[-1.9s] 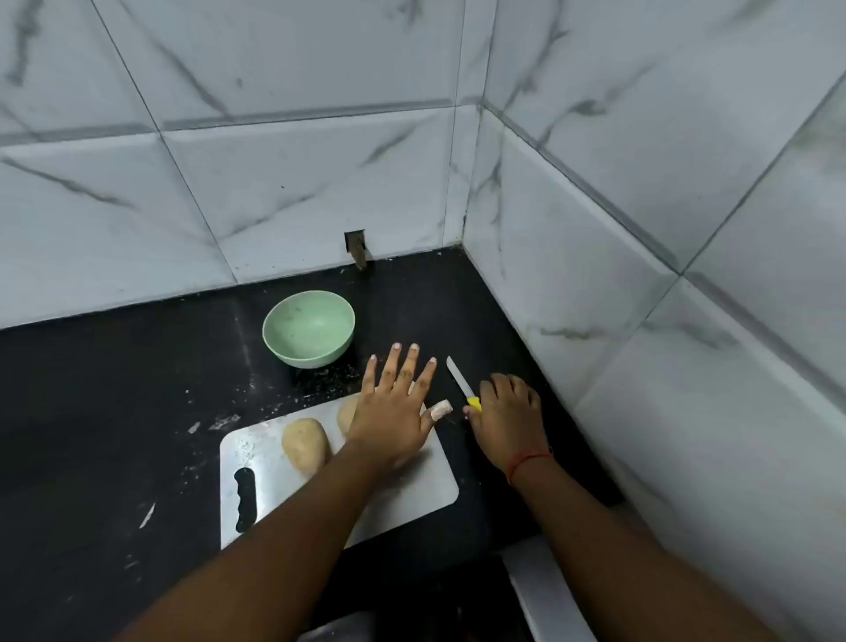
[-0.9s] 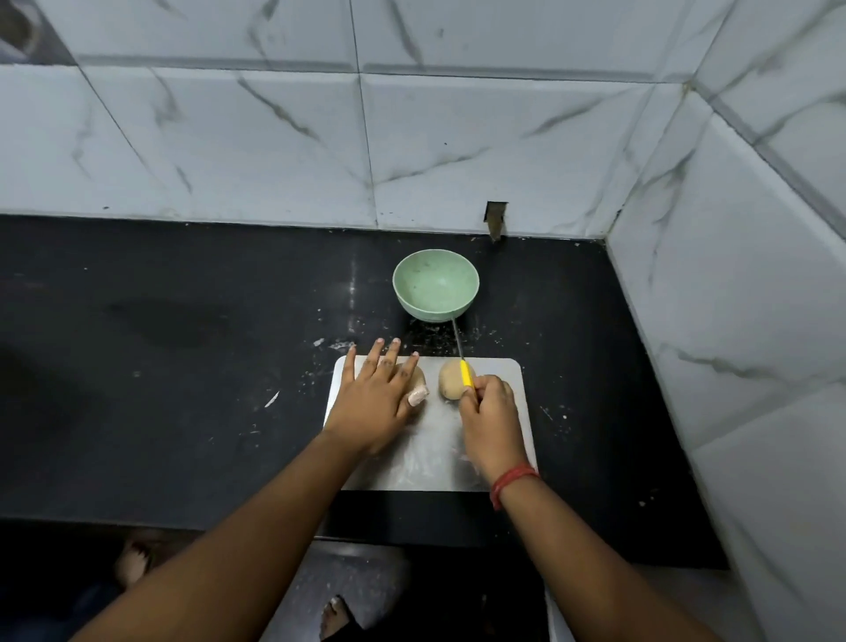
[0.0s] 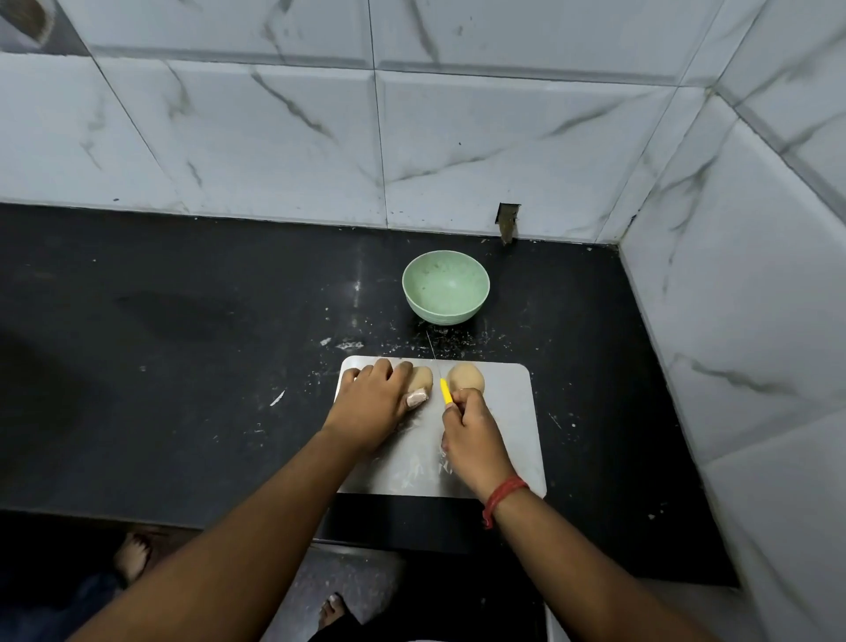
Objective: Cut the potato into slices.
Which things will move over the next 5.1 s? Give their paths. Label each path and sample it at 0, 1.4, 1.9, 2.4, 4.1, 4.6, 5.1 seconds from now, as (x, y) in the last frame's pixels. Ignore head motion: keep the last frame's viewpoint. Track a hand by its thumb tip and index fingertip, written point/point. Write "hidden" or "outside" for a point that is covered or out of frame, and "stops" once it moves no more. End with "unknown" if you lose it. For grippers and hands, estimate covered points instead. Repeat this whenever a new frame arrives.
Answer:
yellow-handled knife: (443, 380) hidden hidden (432, 410) (424, 402) (423, 409) (422, 415)
large oblong potato: (416, 383) (411, 381) (412, 382) (412, 383) (408, 380) (400, 373) (401, 371)
left hand: (415, 390)/(403, 368) (418, 393)/(400, 380) (416, 391)/(400, 377) (411, 391)/(397, 377) (417, 386)/(397, 380) (405, 381)/(384, 372) (407, 373)/(386, 373)

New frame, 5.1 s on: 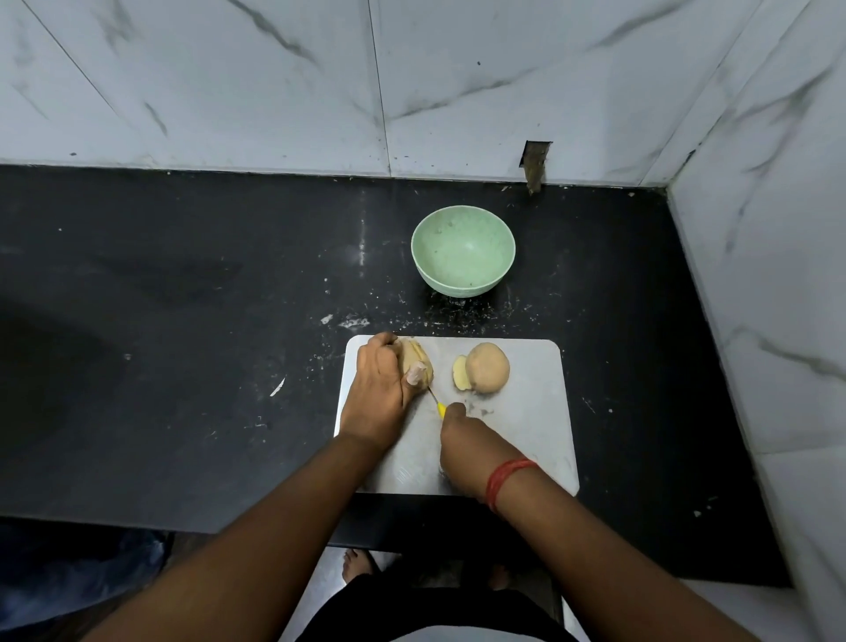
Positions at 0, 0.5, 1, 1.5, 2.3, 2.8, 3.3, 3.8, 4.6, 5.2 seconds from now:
yellow-handled knife: (439, 404) (457, 413) (429, 382) (426, 381) (421, 372) (425, 382) (433, 401) (437, 414) (457, 428) (430, 396)
right hand: (461, 442)/(461, 414) (466, 443)/(467, 430) (438, 414)/(443, 395) (430, 412)/(433, 397) (455, 410)/(442, 419) (428, 411)/(434, 416) (443, 432)/(444, 420) (456, 453)/(456, 424) (458, 451)/(464, 450) (433, 421)/(437, 406)

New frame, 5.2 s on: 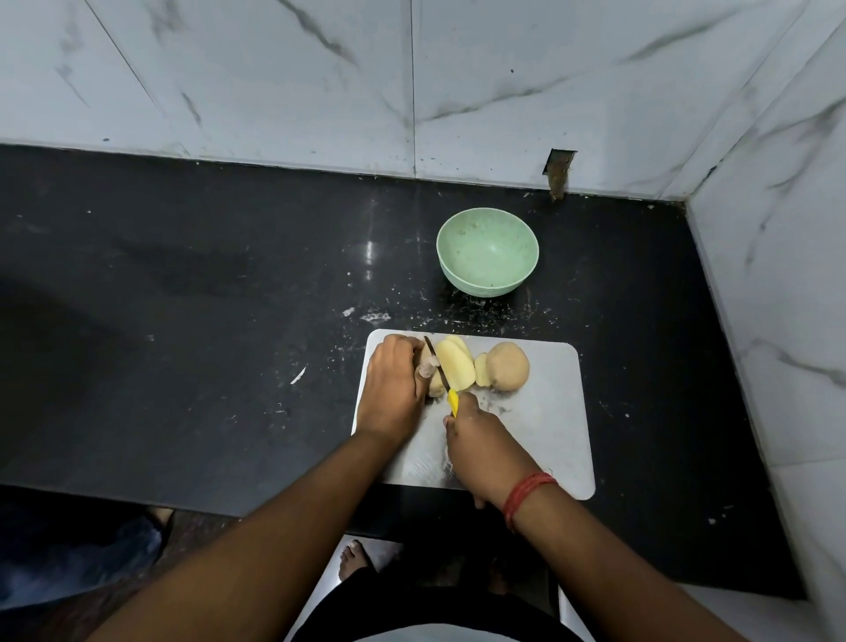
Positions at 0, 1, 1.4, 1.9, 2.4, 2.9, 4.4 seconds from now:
yellow-handled knife: (451, 390) (459, 385) (455, 385) (456, 386) (449, 376) (451, 375) (476, 432)
left hand: (430, 349)/(419, 357) (434, 361)/(424, 354) (434, 363)/(422, 355) (431, 364)/(419, 352) (427, 376)/(418, 357) (431, 365)/(420, 358) (433, 353)/(419, 360)
right hand: (454, 415)/(457, 401) (467, 418)/(466, 395) (461, 411)/(465, 388) (467, 416)/(471, 388) (458, 404)/(460, 397) (475, 416)/(465, 419) (497, 461)/(492, 442)

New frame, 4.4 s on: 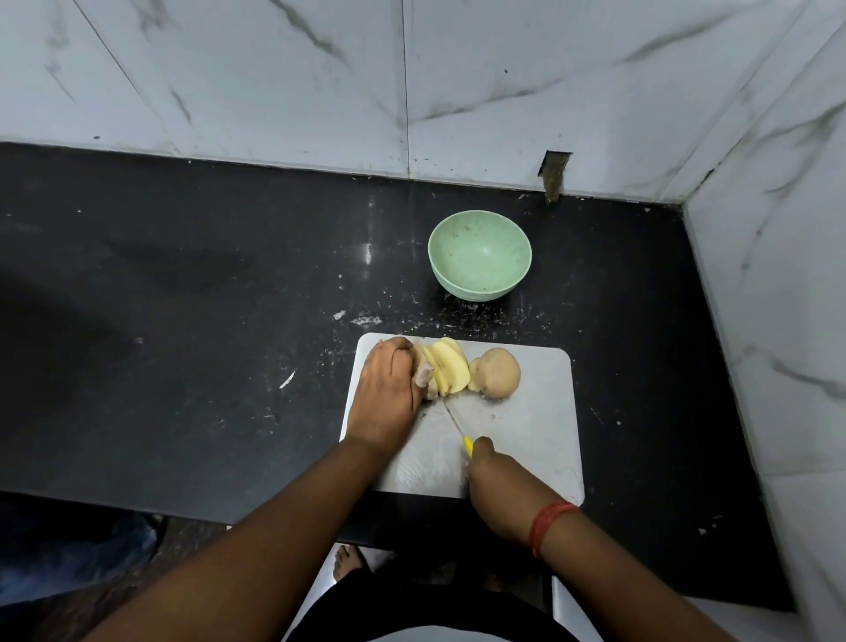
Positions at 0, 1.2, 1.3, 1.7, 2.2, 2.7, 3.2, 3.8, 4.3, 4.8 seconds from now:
yellow-handled knife: (465, 438) (467, 396) (460, 405) (462, 409) (464, 412) (435, 406) (437, 427) (425, 415) (423, 417) (449, 441)
large oblong potato: (423, 369) (422, 387) (421, 388) (426, 392) (417, 400) (417, 404) (408, 396) (408, 400) stops
left hand: (423, 359)/(409, 364) (422, 388)/(407, 368) (421, 393)/(403, 374) (420, 403)/(410, 376) (415, 409)/(400, 394) (422, 409)/(408, 382) (412, 386)/(395, 371) (405, 387)/(398, 389) (402, 383)/(395, 389) (404, 383)/(393, 382)
right hand: (486, 469)/(482, 449) (467, 421)/(472, 403) (464, 431)/(471, 422) (466, 432)/(473, 431) (464, 432)/(470, 434) (435, 425)/(437, 429) (434, 449)/(443, 456) (429, 455)/(434, 429) (441, 467)/(444, 436) (452, 471)/(459, 462)

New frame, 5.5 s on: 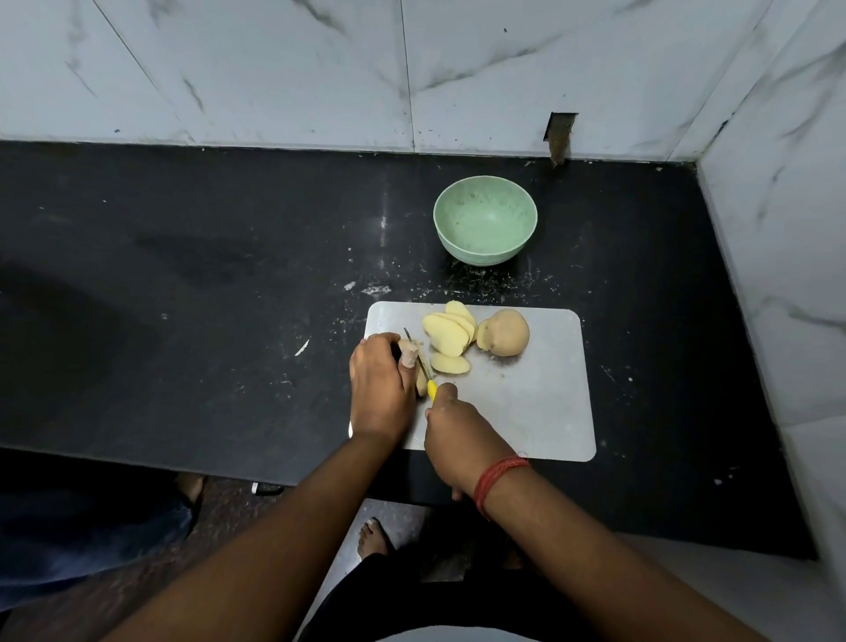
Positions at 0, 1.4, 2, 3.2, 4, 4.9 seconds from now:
yellow-handled knife: (431, 383) (435, 393) (459, 404) (424, 375) (425, 373) (423, 380)
right hand: (445, 426)/(439, 405) (442, 428)/(439, 407) (462, 433)/(469, 428) (430, 411)/(433, 390) (420, 435)/(426, 416) (427, 416)/(432, 395)

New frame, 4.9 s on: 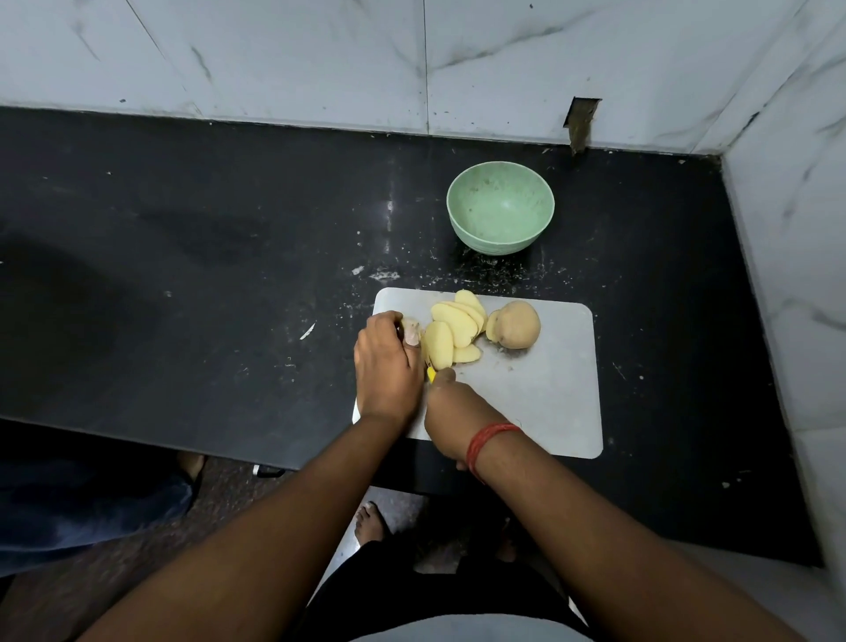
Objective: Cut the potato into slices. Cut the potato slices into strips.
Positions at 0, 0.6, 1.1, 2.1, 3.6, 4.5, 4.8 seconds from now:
yellow-handled knife: (430, 369) (434, 380) (451, 403) (454, 367) (516, 330) (524, 327) (530, 344)
large oblong potato: (416, 349) (415, 350) (413, 352) (422, 364) (473, 385) (482, 382) (483, 382)
left hand: (408, 324)/(403, 328) (404, 322)/(402, 333) (399, 322)/(400, 333) (406, 327)/(409, 342) (456, 404)/(455, 396) (473, 428)/(472, 393) (471, 433)/(479, 397)
right hand: (433, 406)/(438, 385) (455, 418)/(455, 387) (478, 440)/(473, 417) (449, 388)/(456, 391) (505, 357)/(510, 333) (513, 358)/(514, 329) (513, 373)/(507, 361)

